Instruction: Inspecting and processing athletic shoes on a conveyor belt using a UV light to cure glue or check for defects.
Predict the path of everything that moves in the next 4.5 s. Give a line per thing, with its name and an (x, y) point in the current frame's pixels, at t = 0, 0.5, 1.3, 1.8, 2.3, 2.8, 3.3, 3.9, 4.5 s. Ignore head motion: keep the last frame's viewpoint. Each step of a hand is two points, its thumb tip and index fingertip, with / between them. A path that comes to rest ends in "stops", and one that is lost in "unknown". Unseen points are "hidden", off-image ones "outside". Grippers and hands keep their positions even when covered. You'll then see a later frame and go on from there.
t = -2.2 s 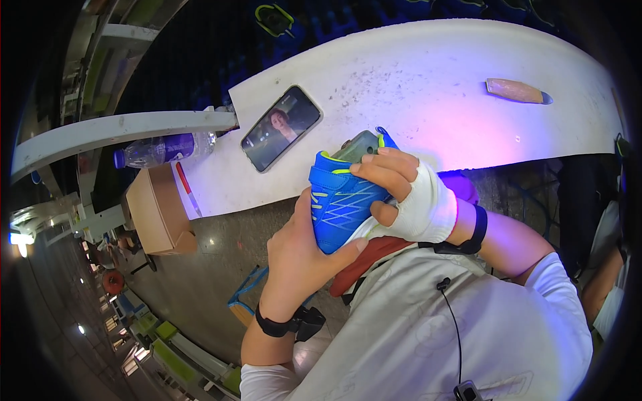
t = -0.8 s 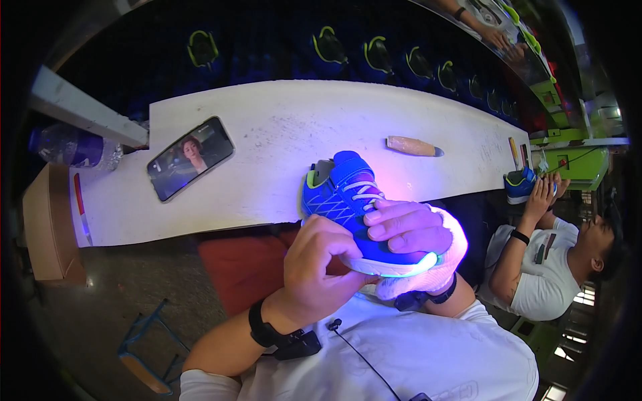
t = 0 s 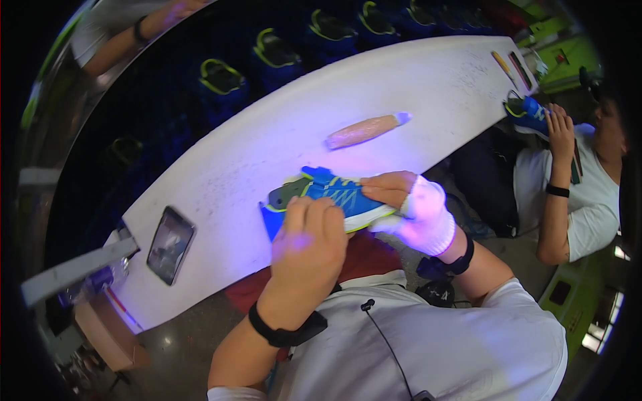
blue sneaker with white sole: (326, 203) (266, 236) (256, 254) (225, 267) (329, 231) (276, 293) (259, 295) hidden hidden
left hand: (345, 233)/(335, 211) (278, 288)/(209, 229) (286, 282)/(224, 236) (269, 272)/(207, 239) (339, 267)/(286, 201) (316, 367)/(280, 307) (273, 360)/(235, 329) unknown
right hand: (372, 231)/(370, 195) (313, 182)/(284, 162) (286, 159)/(273, 174) (175, 253)/(192, 232) (331, 217)/(305, 201) (302, 287)/(283, 208) (306, 255)/(279, 229) unknown

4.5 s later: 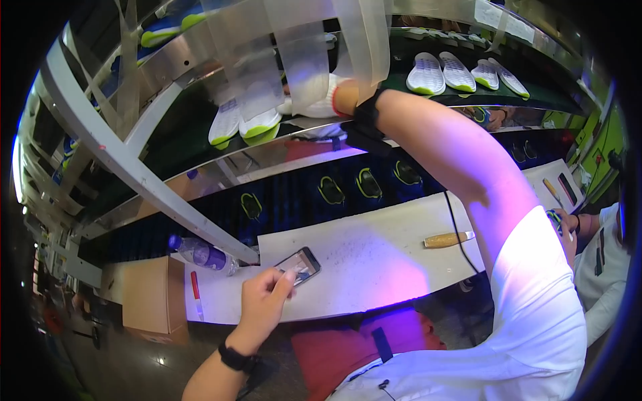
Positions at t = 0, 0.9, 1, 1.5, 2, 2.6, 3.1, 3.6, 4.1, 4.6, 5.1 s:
blue sneaker upper with lime collar: (252, 209) (250, 210) (251, 209) (348, 239) (362, 259) (368, 259) (360, 258) (374, 275) (367, 285) (376, 292) (376, 296)
white sole with lime toe: (260, 115) (266, 114) (283, 102) (281, 101) (274, 111) (263, 128) (439, 281) (435, 279) (404, 311) (397, 320) (402, 327)
left hand: (290, 277)/(289, 291) (257, 209)/(246, 214) (258, 209)/(247, 214) (339, 249)/(351, 246) (381, 295)/(375, 269) (370, 291)/(380, 276) (397, 249)/(385, 234) (403, 285)/(387, 273) (394, 306)/(375, 302) (393, 332)/(371, 324) (399, 340)/(373, 329)
right hand: (274, 97)/(273, 86) (267, 92)/(262, 70) (279, 88)/(276, 67) (270, 120)/(269, 104) (210, 131)/(217, 129) (301, 104)/(294, 90) (480, 256)/(473, 251) (465, 274)/(461, 261) (418, 317)/(426, 296) (404, 326)/(412, 306) (400, 335)/(416, 311)

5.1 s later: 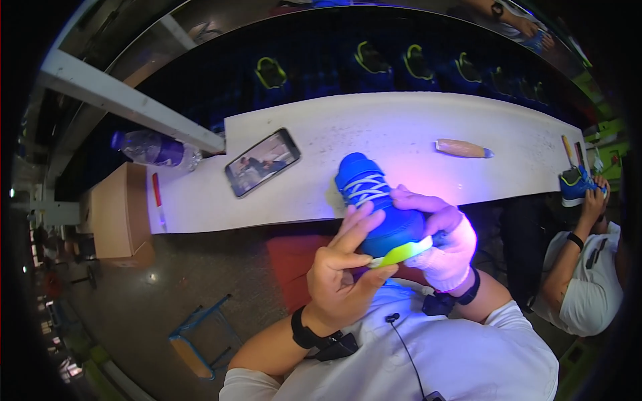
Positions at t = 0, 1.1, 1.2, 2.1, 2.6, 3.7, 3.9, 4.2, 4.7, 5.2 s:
blue sneaker upper with lime collar: (377, 206) (319, 218) (318, 219) (358, 198) (396, 203) (405, 195) (399, 195) (335, 195) (382, 186) (356, 157)
white sole with lime toe: (401, 253) (321, 264) (319, 265) (362, 246) (420, 245) (429, 219) (427, 218) (393, 185) (429, 173) (381, 152)
left hand: (398, 273)/(365, 253) (329, 280)/(307, 239) (325, 277)/(304, 241) (337, 255)/(335, 204) (400, 245)/(382, 227) (410, 228)/(411, 207) (410, 231)/(407, 206) (369, 225)/(356, 146) (388, 227)/(363, 170) (386, 176)/(335, 145)
right hand: (399, 265)/(424, 235) (347, 251)/(358, 226) (347, 250)/(357, 224) (367, 228)/(389, 202) (406, 282)/(420, 212) (434, 229)/(437, 194) (433, 227)/(438, 195) (428, 150)/(408, 167) (426, 160)/(406, 156) (347, 120)/(342, 122)

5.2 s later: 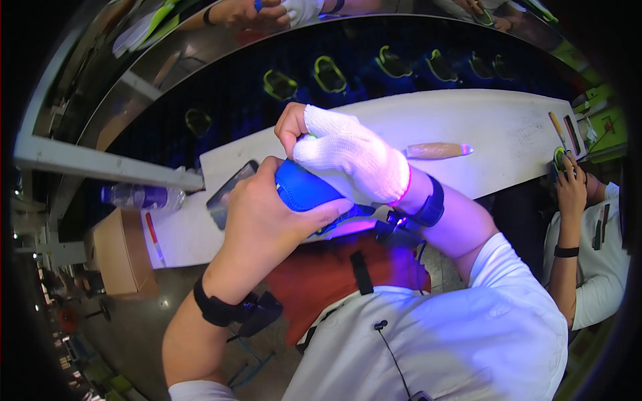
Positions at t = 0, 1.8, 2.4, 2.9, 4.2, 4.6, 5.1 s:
blue sneaker upper with lime collar: (199, 124) (199, 124) (191, 131) (203, 127) (331, 178) (328, 178) (324, 167)
white sole with lime toe: hidden outside outside outside outside outside (427, 203)
left hand: (344, 204)/(295, 177) (273, 270)/(247, 248) (209, 117)/(188, 125) (221, 121)/(208, 124) (334, 224)/(327, 193) (330, 222)/(323, 192) (371, 158)/(349, 148)
right hand: (290, 160)/(292, 157) outside outside outside outside outside (453, 203)/(455, 182)

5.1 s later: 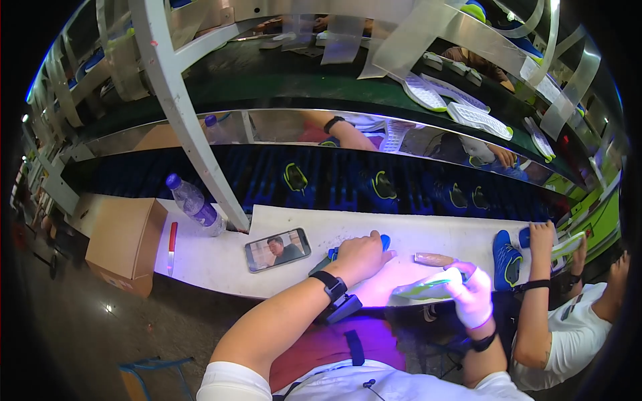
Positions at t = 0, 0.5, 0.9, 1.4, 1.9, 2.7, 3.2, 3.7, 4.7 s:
blue sneaker upper with lime collar: (351, 253) (409, 261) (408, 277) (401, 279) (373, 283) (324, 293) (404, 276) (365, 286) (367, 281)
white sole with lime toe: (426, 287) (411, 308) (383, 315) (377, 326) (336, 333) (314, 333) (392, 317) (397, 327) (384, 313)
left hand: (389, 254)/(373, 244) (380, 294)/(363, 273) (376, 328)/(357, 319) (366, 336)/(346, 310) (358, 343)/(337, 310) (312, 337)/(286, 298) (362, 331)/(369, 298) (385, 335)/(368, 317) (380, 326)/(363, 303)
right hand: (444, 287)/(447, 275) (411, 320)/(426, 301) (385, 321)/(398, 309) (367, 337)/(390, 313) (346, 326)/(357, 319) (318, 333)/(319, 316) (379, 332)/(395, 294) (384, 345)/(398, 302) (401, 304)/(404, 285)

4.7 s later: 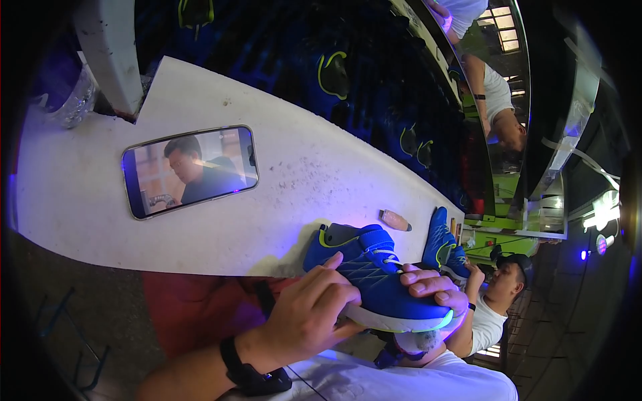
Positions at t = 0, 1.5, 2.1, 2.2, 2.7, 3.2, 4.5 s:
blue sneaker upper with lime collar: (373, 273) (373, 259) (344, 235) (379, 262) (368, 254) (421, 247) hidden
white sole with lime toe: (393, 322) (382, 286) (379, 256) (406, 261) (430, 246) (425, 247) hidden
left hand: (362, 322)/(355, 300) (347, 285)/(370, 275) (368, 288)/(392, 222) (377, 296)/(426, 235) (373, 293)/(359, 230) (400, 268)/(387, 216) (206, 352)/(166, 331)
right hand: (429, 321)/(437, 297) (392, 296)/(394, 268) (412, 241)/(372, 232) (434, 261)/(390, 217) (460, 212)/(445, 216) (469, 230)/(441, 224) (583, 87)/(581, 89)

